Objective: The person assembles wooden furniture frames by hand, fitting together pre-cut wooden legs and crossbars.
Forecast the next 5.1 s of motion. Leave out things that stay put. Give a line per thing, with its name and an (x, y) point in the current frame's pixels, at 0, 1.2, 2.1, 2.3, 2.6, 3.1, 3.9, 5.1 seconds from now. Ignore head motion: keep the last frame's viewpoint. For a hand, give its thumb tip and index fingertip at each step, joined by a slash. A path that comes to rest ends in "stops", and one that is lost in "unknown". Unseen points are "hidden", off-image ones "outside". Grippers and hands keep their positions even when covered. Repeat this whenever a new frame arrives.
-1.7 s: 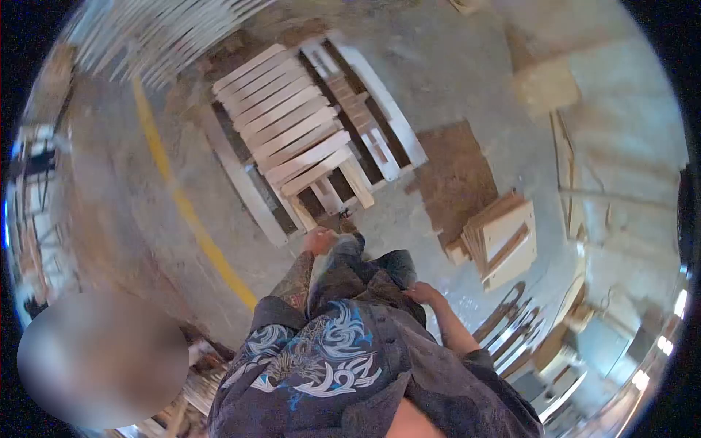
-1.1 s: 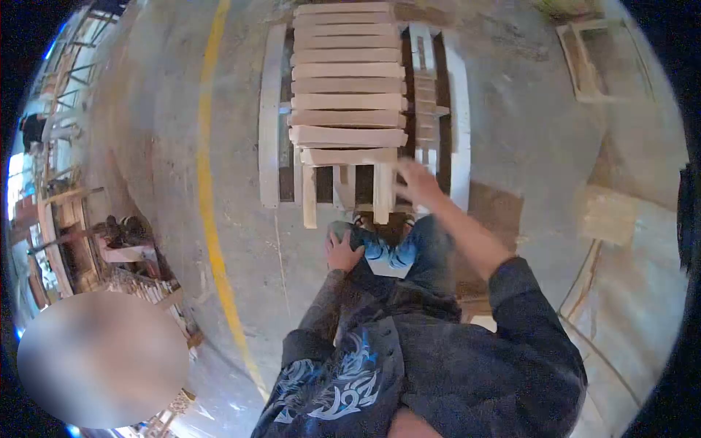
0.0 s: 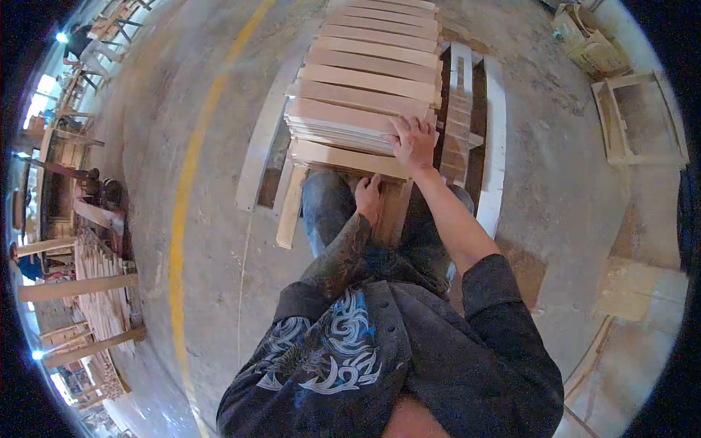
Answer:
bundle of wooden crossbars: (348, 160) (365, 152) (487, 175) (469, 190) (458, 196) (455, 207) (459, 234) (34, 160)
bundle of wooden crossbars: (356, 123) (356, 123) (359, 125) (358, 124) (357, 125) (350, 143) hidden hidden
left hand: (375, 175)/(373, 177) (359, 160)/(361, 159) (338, 132)/(342, 136) (334, 127)/(331, 125) (338, 127)/(322, 124) (316, 141)/(335, 133) unknown
right hand: (387, 137)/(394, 119) (411, 170)/(415, 158) (480, 170)/(502, 156) (463, 196)/(481, 172) (444, 207)/(461, 185) (442, 234)/(456, 204) (452, 259)/(476, 236) (68, 181)/(124, 123)

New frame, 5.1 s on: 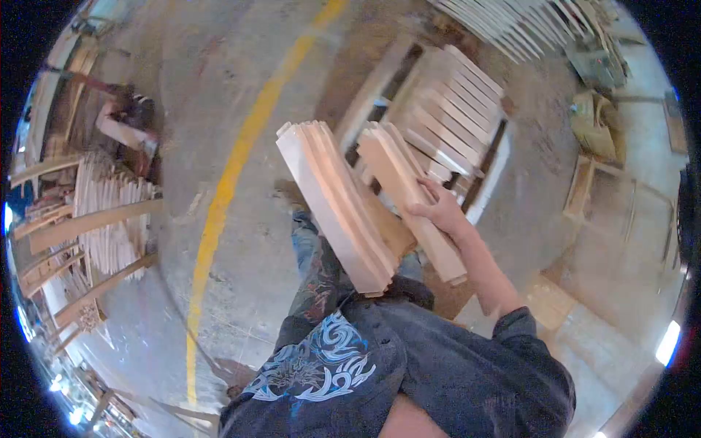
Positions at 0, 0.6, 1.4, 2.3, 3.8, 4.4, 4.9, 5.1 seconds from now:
bundle of wooden crossbars: (411, 203) (164, 105) (155, 112) outside hidden hidden hidden hidden
right hand: (409, 210)/(419, 180) (153, 109)/(171, 90) (152, 114)/(163, 106) outside unknown

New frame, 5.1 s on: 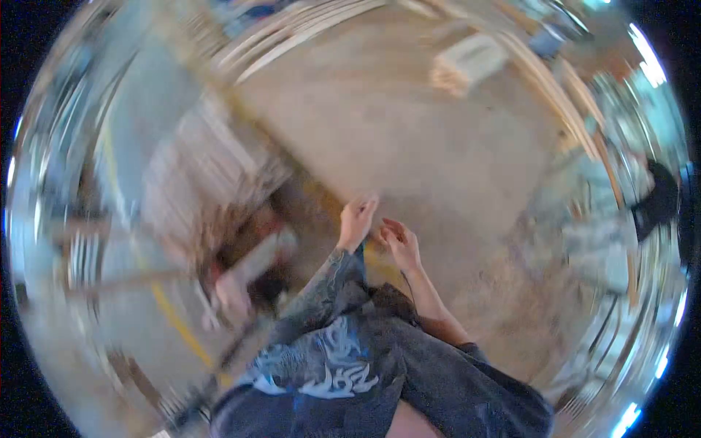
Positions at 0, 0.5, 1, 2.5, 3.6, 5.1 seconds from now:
pair of wooden crossbars: hidden (209, 308) (209, 308) (208, 306) (202, 325) (266, 436)
left hand: (370, 196)/(373, 194) (281, 383)/(286, 373) outside (152, 324)/(149, 315) (152, 333)/(151, 325) outside
right hand: (389, 227)/(387, 219) (272, 413)/(262, 403) (283, 392)/(287, 385) (204, 323)/(208, 321) (193, 337)/(202, 340) outside

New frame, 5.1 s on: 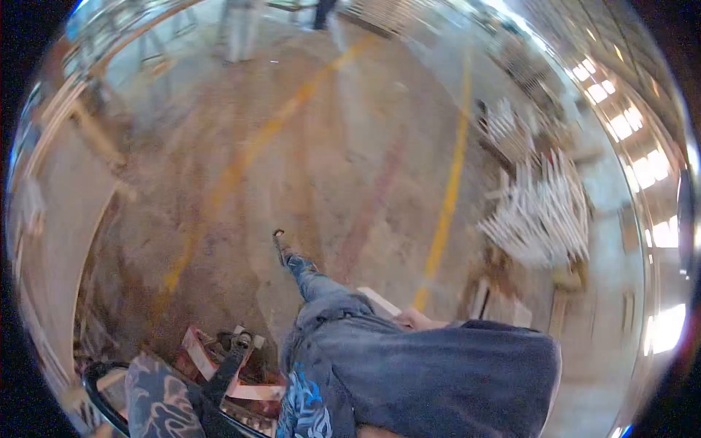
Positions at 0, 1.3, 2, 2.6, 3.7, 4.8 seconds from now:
pair of wooden crossbars: (383, 306) (58, 253) (24, 209) stops
long wooden leg: hidden (43, 332) (43, 332) (43, 332) (45, 324) (57, 264)
left hand: (243, 342)/(210, 309) (54, 246)/(60, 251) (55, 284)/(57, 288) (44, 319)/(45, 322) (38, 315)/(38, 321) (26, 230)/(26, 237)
right hand: (397, 325)/(395, 321) (55, 247)/(54, 232) unknown

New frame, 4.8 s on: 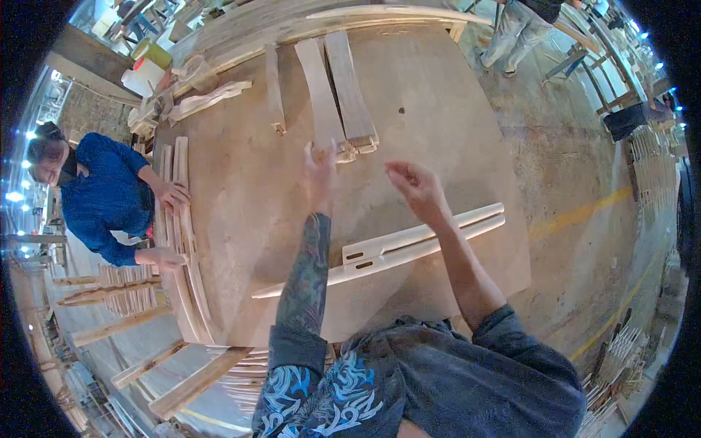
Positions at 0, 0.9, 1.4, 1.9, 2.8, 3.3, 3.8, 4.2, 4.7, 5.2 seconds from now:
curved wooden crossbar: (321, 96) (321, 225) (319, 200) (337, 269) (407, 191) (380, 279) (380, 296) (335, 295) (333, 298) (338, 292)
long wooden leg: (383, 261) (383, 261) (383, 261) (383, 261) (367, 268) (362, 283) (350, 296) (362, 337) (359, 374) (368, 368)
short wooden leg: (422, 231) (422, 231) (422, 231) (422, 231) (422, 231) (422, 231) (411, 242) (405, 207) (415, 301) (454, 308)
left hand: (335, 148)/(312, 145) (260, 313)/(287, 314) (341, 311)/(332, 285) (354, 320)/(348, 293) (351, 285)/(330, 268) (350, 296)/(334, 280) (358, 312)/(330, 281) (345, 326)/(326, 301) (322, 333)/(307, 319) (326, 331)/(307, 299)
right hand: (394, 175)/(391, 167) (334, 232)/(322, 217) (323, 276)/(330, 255) (357, 299)/(364, 284) (370, 263)/(376, 244) (366, 290)/(363, 276) (407, 255)/(395, 239) (423, 232)/(417, 206) (426, 334)/(410, 293) (466, 308)/(388, 342)

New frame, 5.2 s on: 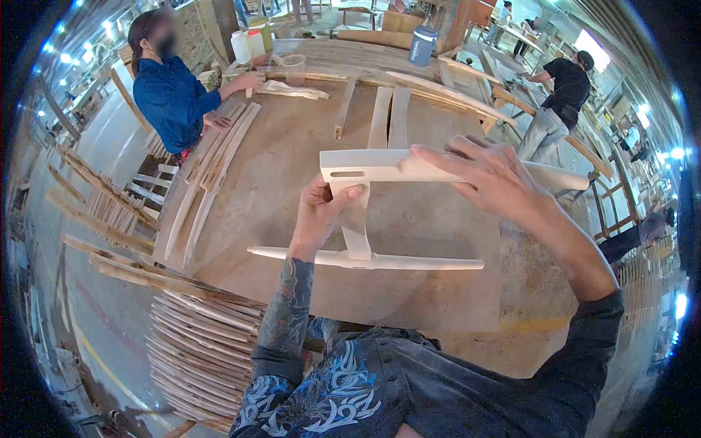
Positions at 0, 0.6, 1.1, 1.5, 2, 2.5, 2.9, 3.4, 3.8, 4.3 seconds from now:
curved wooden crossbar: (353, 215) (352, 211) (350, 215) (360, 221) (552, 160) (621, 252) (616, 221) (584, 124) (522, 74) (472, 55)
long wooden leg: (363, 261) (366, 215) (347, 211) (371, 241) (534, 178) (643, 237) (635, 206) (591, 112) (534, 88) (484, 68)
short wooden leg: (449, 168) (433, 161) (415, 165) (446, 182) (646, 250) (644, 272) (643, 237) (615, 132) (561, 75) (497, 45)
left hand: (354, 194)/(351, 172) (373, 155)/(397, 126) (299, 253)/(314, 265) (318, 248)/(322, 257) (450, 147)/(442, 128) (598, 209)/(589, 205) (573, 177)/(564, 177) (555, 113)/(547, 109) (508, 93)/(499, 95) (455, 77)/(447, 81)
right hand: (455, 176)/(417, 148) (454, 176)/(413, 146) (371, 188)/(335, 163) (387, 194)/(351, 177) (659, 236)/(671, 212) (626, 279)/(623, 274) (620, 243)/(618, 239) (610, 127)/(608, 123) (530, 52)/(527, 50) (448, 48)/(446, 49)

